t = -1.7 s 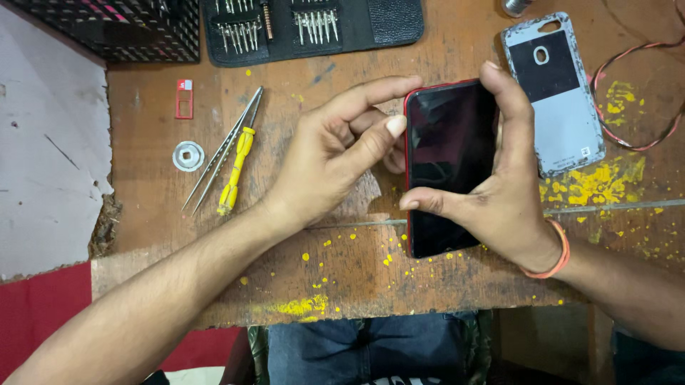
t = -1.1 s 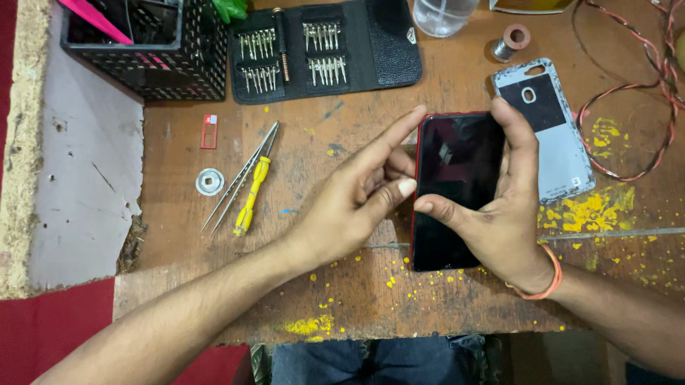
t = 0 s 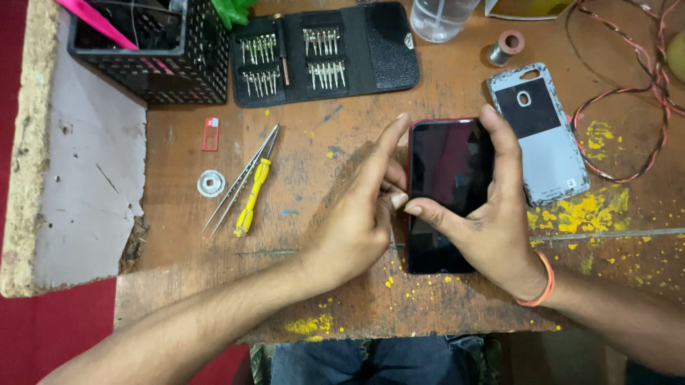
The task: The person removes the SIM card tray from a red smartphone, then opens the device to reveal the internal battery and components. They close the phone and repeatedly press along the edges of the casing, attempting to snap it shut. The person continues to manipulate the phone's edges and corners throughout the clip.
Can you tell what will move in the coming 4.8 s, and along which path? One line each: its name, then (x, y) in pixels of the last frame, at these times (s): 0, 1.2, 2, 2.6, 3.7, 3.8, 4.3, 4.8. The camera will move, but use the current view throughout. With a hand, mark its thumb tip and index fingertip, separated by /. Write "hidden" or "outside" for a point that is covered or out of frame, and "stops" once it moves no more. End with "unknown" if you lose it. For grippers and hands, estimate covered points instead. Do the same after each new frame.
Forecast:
red smartphone with black screen: (451, 195) (446, 215) (474, 231) (447, 118) (483, 235) (483, 239) (483, 236) (425, 193)
left hand: (395, 198)/(403, 118) (398, 178)/(416, 152) (421, 195)/(430, 148) (367, 133)/(356, 120) (427, 221)/(428, 195) (429, 224)/(430, 198) (433, 221)/(431, 193) (382, 153)/(394, 135)
right hand: (412, 208)/(486, 113) (422, 219)/(435, 157) (481, 193)/(418, 166) (562, 125)/(472, 89) (515, 195)/(403, 207) (518, 201)/(407, 211) (525, 203)/(405, 205) (430, 194)/(413, 164)

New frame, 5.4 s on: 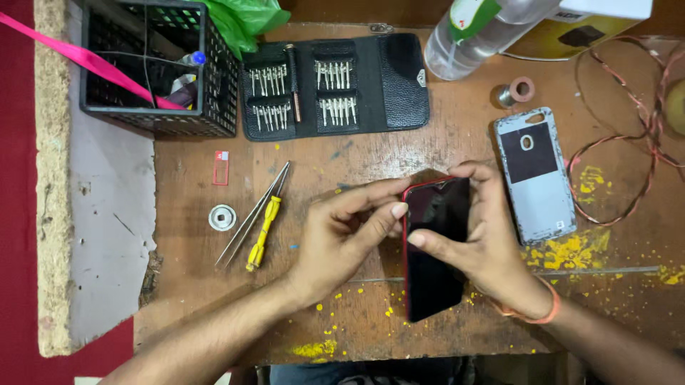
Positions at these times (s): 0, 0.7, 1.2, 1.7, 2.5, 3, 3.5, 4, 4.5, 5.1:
red smartphone with black screen: (437, 244) (436, 280) (431, 281) (445, 278) (445, 286) (444, 281) (448, 274) (449, 273) (449, 273) (443, 273)
left hand: (395, 216)/(404, 189) (415, 251)/(428, 225) (413, 259)/(422, 240) (420, 286)/(435, 263) (421, 295)/(429, 276) (410, 279)/(420, 269) (407, 281)/(416, 275) (406, 280)/(415, 276) (406, 275)/(416, 273) (410, 265)/(418, 263)
right hand: (416, 239)/(452, 176) (437, 274)/(455, 215) (438, 281)/(454, 221) (470, 278)/(476, 215) (464, 286)/(479, 231) (442, 258)/(465, 225) (441, 244)/(466, 222) (437, 240)/(463, 222) stops

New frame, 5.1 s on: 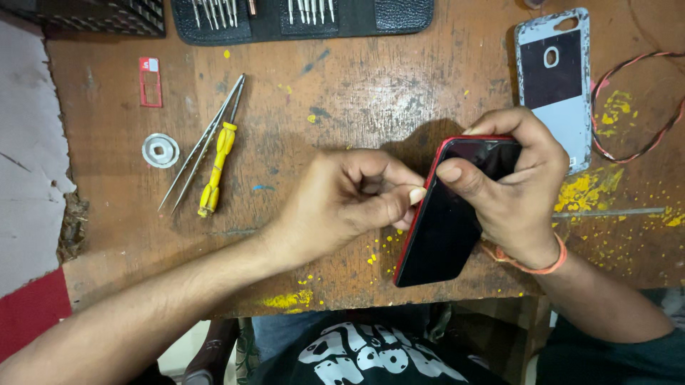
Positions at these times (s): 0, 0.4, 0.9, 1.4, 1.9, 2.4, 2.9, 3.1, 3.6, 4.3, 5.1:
red smartphone with black screen: (452, 210) (455, 205) (451, 221) (459, 224) (457, 223) (461, 210) (483, 187) (508, 173) (519, 163) (520, 95) (536, 110)
left hand: (414, 200)/(422, 197) (413, 195)/(421, 189) (412, 196)/(442, 133) (419, 196)/(439, 154) (415, 192)/(439, 147) (427, 198)/(447, 124) (427, 227)/(435, 113) (429, 237)/(450, 141) (440, 236)/(455, 219) (417, 207)/(434, 165) (430, 215)/(455, 174)
right hand: (445, 172)/(474, 148) (443, 168)/(478, 144) (439, 163)/(456, 143) (444, 173)/(452, 151) (443, 163)/(451, 150) (457, 139)/(466, 136) (528, 107)/(519, 118) (591, 102)/(572, 111) (625, 84)/(596, 97) (445, 170)/(514, 78) (451, 168)/(545, 68)

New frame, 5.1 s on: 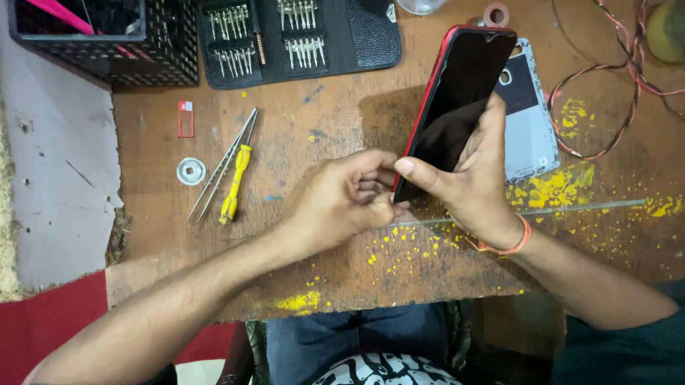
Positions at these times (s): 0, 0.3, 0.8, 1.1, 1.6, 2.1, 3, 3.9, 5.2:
red smartphone with black screen: (455, 112) (447, 140) (418, 218) (415, 241) (417, 243) (417, 241) (413, 253) (422, 242) (418, 246)
left hand: (397, 204)/(411, 169) (399, 242)/(388, 205) (358, 267)/(381, 254) (354, 259)/(381, 245) (353, 256)/(370, 249) (358, 254)/(373, 240) (357, 273)/(360, 266) (377, 258)/(392, 235) (378, 255)/(396, 231)
right hand: (402, 161)/(458, 86) (404, 194)/(450, 117) (427, 278)/(427, 214) (420, 285)/(385, 222) (410, 273)/(413, 208) (402, 260)/(411, 201) (392, 257)/(408, 207) (395, 259)/(423, 195) (387, 258)/(424, 209)

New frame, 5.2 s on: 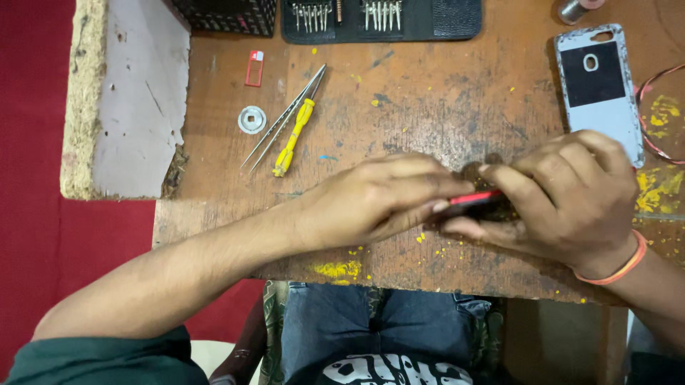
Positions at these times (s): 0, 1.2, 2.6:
red smartphone with black screen: (492, 202) (515, 198) (490, 190)
left hand: (444, 210)/(469, 185) (284, 22)/(294, 0) outside
right hand: (445, 225)/(500, 168) (457, 231)/(492, 202) (446, 141)/(465, 112)

